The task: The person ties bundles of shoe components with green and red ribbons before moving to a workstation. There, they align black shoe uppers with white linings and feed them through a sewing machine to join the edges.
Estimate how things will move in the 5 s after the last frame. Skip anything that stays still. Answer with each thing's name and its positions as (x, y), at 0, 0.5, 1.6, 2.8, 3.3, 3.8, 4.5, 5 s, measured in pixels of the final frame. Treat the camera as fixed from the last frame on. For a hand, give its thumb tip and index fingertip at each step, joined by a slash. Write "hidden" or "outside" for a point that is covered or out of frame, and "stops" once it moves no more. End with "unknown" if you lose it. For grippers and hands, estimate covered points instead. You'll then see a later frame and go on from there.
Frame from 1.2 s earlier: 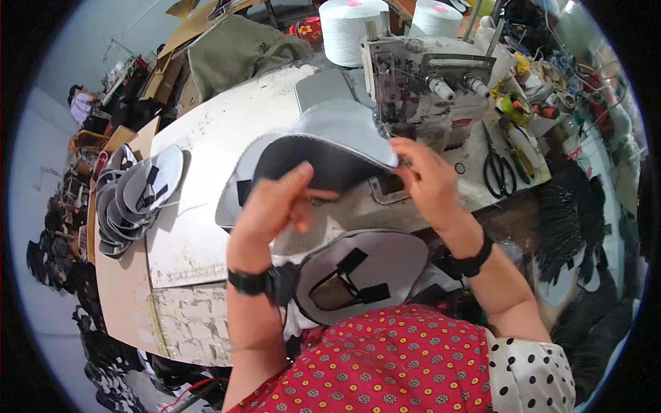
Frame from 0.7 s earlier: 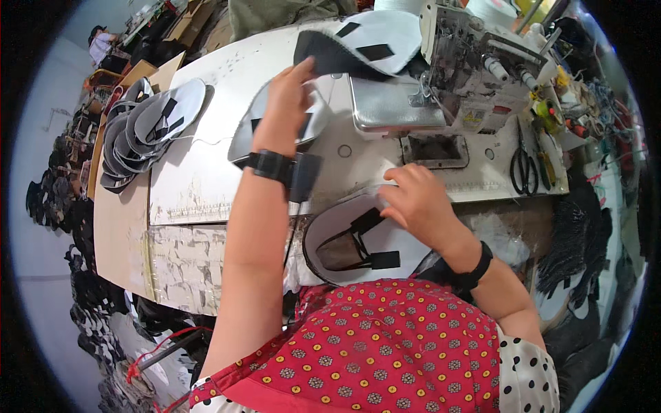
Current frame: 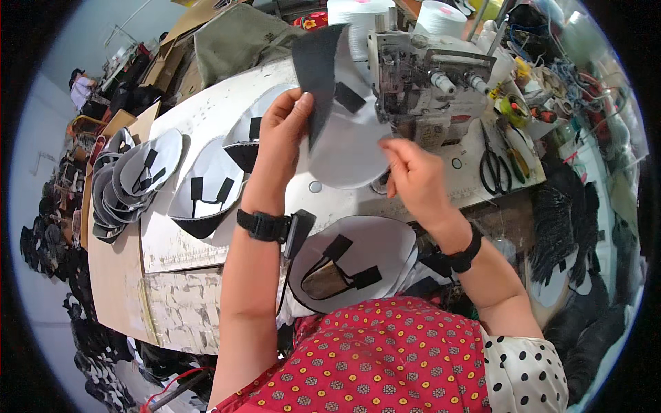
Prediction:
black shoe upper with white lining: (339, 112) (330, 131) (333, 103) (211, 195) stops
black shoe upper with white lining: (353, 261) (353, 261) (353, 261) (358, 137) (326, 132) (358, 99) (341, 117) (331, 130)
left hand: (299, 93)/(313, 101) (348, 163)/(353, 161) (276, 99)/(292, 112) (271, 102)/(295, 121) (311, 143)/(313, 160) (320, 145)/(318, 119) (283, 103)/(307, 106) (357, 170)/(352, 161)
right hand: (387, 155)/(381, 146) (393, 151)/(394, 138) (393, 165)/(390, 159) (400, 139)/(391, 136) (388, 162)/(390, 146) (390, 162)/(396, 153) (394, 179)/(391, 168) (394, 171)/(398, 157)

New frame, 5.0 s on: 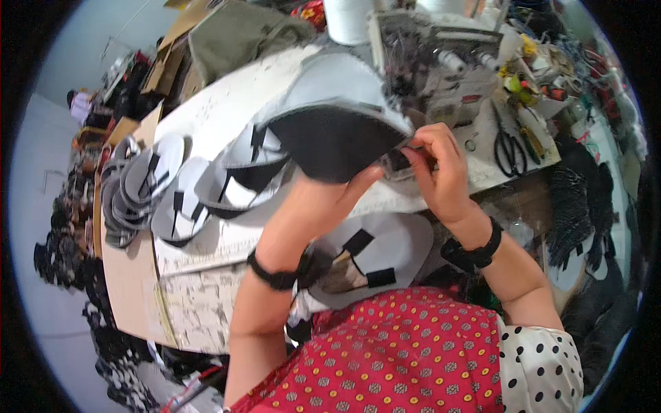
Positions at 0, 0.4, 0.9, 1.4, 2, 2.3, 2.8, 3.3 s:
black shoe upper with white lining: (336, 119) (271, 101) (250, 137) (250, 137) (250, 137) (250, 137) (250, 137) hidden
black shoe upper with white lining: (370, 256) (357, 268) (348, 112) (336, 115) (355, 70) (354, 137) (326, 122) (292, 77)
left hand: (367, 158)/(361, 149) (250, 119)/(249, 131) (274, 88)/(318, 87) (338, 151)/(344, 172) (341, 120)/(328, 88) (328, 115)/(336, 121) (294, 122)/(304, 135) (255, 104)/(264, 106)
right hand: (406, 157)/(409, 142) (371, 232)/(375, 224) (402, 122)/(395, 119) (404, 138)/(403, 123) (399, 131)/(396, 124) (415, 157)/(407, 151) (400, 142)/(399, 125) (463, 161)/(482, 143)

